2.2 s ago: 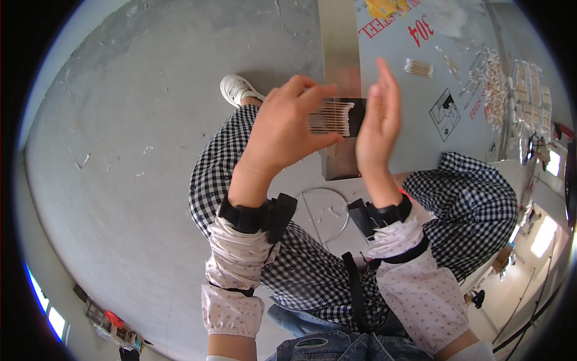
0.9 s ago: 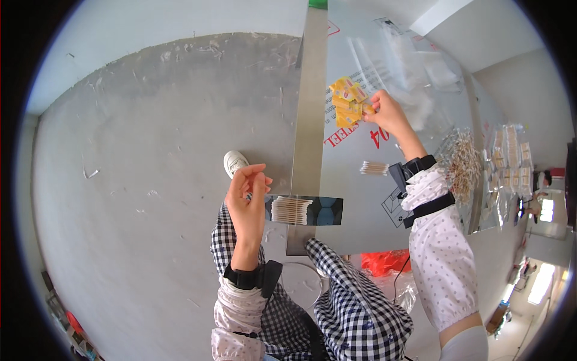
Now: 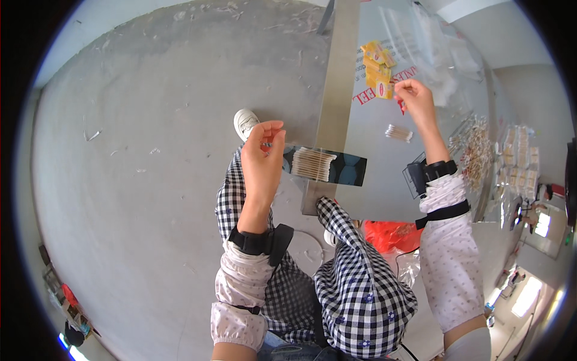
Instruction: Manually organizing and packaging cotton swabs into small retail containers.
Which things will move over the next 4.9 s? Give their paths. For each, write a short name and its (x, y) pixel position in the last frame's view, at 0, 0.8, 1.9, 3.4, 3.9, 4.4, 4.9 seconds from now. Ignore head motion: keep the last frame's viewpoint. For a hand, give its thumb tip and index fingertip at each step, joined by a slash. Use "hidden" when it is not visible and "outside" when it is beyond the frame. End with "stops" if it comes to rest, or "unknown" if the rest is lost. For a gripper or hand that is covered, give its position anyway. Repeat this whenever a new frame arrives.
yellow label card: (385, 90) (356, 142) (339, 168) (319, 160) stops
left hand: (282, 132)/(281, 125) (323, 159)/(309, 138) (314, 131)/(297, 147) (312, 129)/(298, 149) (291, 123)/(285, 144) (301, 133)/(286, 150) (299, 136)/(288, 150)
right hand: (395, 86)/(394, 86) (357, 137)/(355, 134) (345, 167)/(355, 165) (330, 158)/(336, 150) (351, 155)/(354, 150) (348, 158)/(350, 154) (357, 144)/(345, 127)

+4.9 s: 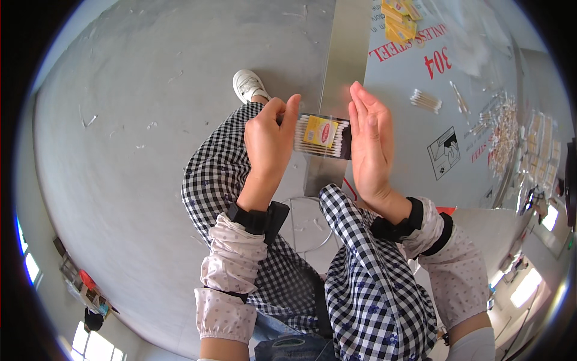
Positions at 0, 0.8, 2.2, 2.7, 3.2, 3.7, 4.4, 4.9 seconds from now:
row of cotton swabs: (426, 101) (426, 101) (416, 130) (414, 135) (412, 139) (412, 145) (413, 138) (430, 126)
small bunch of cotton swabs: hidden hidden (481, 117) (473, 119) (461, 122) (425, 132) (434, 135) hidden
left hand: (298, 99)/(286, 116) (273, 95)/(267, 85) (416, 148)/(412, 101) unknown
right hand: (376, 114)/(359, 89) (463, 117)/(472, 102) (488, 125)/(487, 113) (481, 127)/(478, 122) (467, 132)/(469, 128) (451, 143)/(456, 134) (450, 151)/(456, 140) (447, 149)/(454, 139)

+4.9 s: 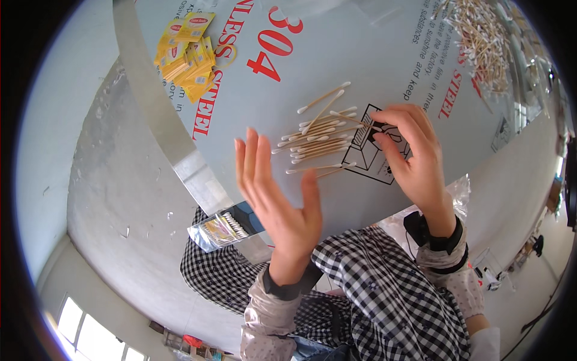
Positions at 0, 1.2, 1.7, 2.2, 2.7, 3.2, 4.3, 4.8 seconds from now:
row of cotton swabs: (317, 143) (325, 137) (323, 132) (317, 138) (317, 138) (313, 127) stops
left hand: (323, 169)/(266, 134) (368, 163)/(318, 111) (363, 153)/(314, 111) (222, 153)/(210, 109) (236, 149)/(224, 102) (235, 130)/(233, 79) (246, 108)/(244, 100) (282, 118)/(282, 95)
right hand: (385, 132)/(381, 117) (380, 111)/(369, 102) (389, 145)/(385, 139) (353, 177)/(346, 172) (379, 97)/(369, 62) (371, 90)/(341, 57) (325, 67)/(318, 64) (350, 76)/(332, 61)

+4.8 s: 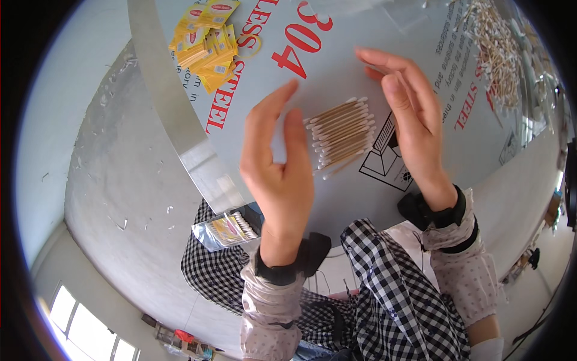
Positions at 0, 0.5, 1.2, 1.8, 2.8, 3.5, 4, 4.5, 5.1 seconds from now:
row of cotton swabs: (341, 135) (341, 135) (330, 134) (329, 147) stops
left hand: (305, 118)/(307, 94) (261, 181)/(255, 120) (369, 174)/(342, 130) (362, 187)/(292, 126) (217, 248)/(207, 174) (363, 196)/(318, 150) unknown
right hand: (380, 81)/(361, 64) (412, 122)/(371, 81) (440, 136)/(423, 174) (447, 130)/(409, 119) (450, 130)/(403, 84) (383, 170)/(376, 167) (383, 176)/(371, 170) (384, 168)/(370, 160) (384, 159)/(370, 153)

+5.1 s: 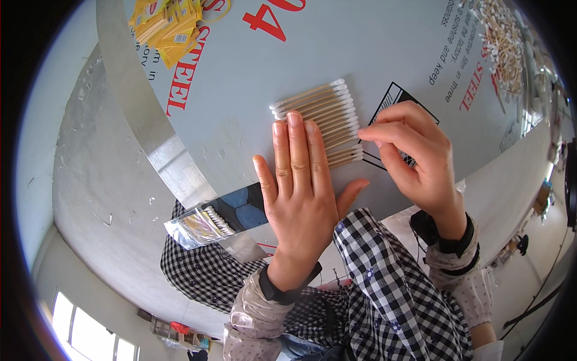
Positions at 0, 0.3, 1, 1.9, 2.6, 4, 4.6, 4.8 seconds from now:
right hand: (384, 139)/(369, 132) (383, 138)/(370, 131) (379, 122)/(366, 117) (376, 108)/(362, 101) (371, 106)/(362, 99) (363, 74)/(356, 65) (354, 76)/(347, 68) (377, 94)/(367, 86)

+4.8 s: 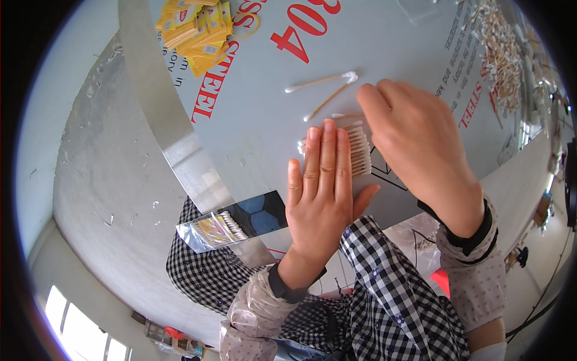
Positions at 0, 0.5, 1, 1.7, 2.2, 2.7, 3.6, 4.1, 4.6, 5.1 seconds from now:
row of cotton swabs: hidden (334, 155) (334, 155) (334, 155) (337, 157) (336, 157) (340, 156) (340, 156) (350, 155) (351, 156)
single cotton swab: (329, 99) (329, 99) (329, 99) (329, 99) (329, 99) (329, 99) (329, 99) (329, 99) (347, 92) hidden
single cotton swab: (352, 116) (415, 173) (410, 167) (430, 135) (423, 139) (406, 156) (385, 158) (401, 150) hidden hidden
single cotton swab: hidden hidden hidden hidden hidden hidden (355, 166) (368, 161) hidden hidden
right hand: (384, 115)/(376, 107) (401, 192)/(394, 185) (403, 184)/(402, 180) (419, 160)/(414, 151) (428, 132)/(401, 137) (382, 163)/(386, 152) (377, 162)/(383, 158) (394, 155)/(399, 150) (485, 202)/(486, 200) (463, 205)/(468, 199)

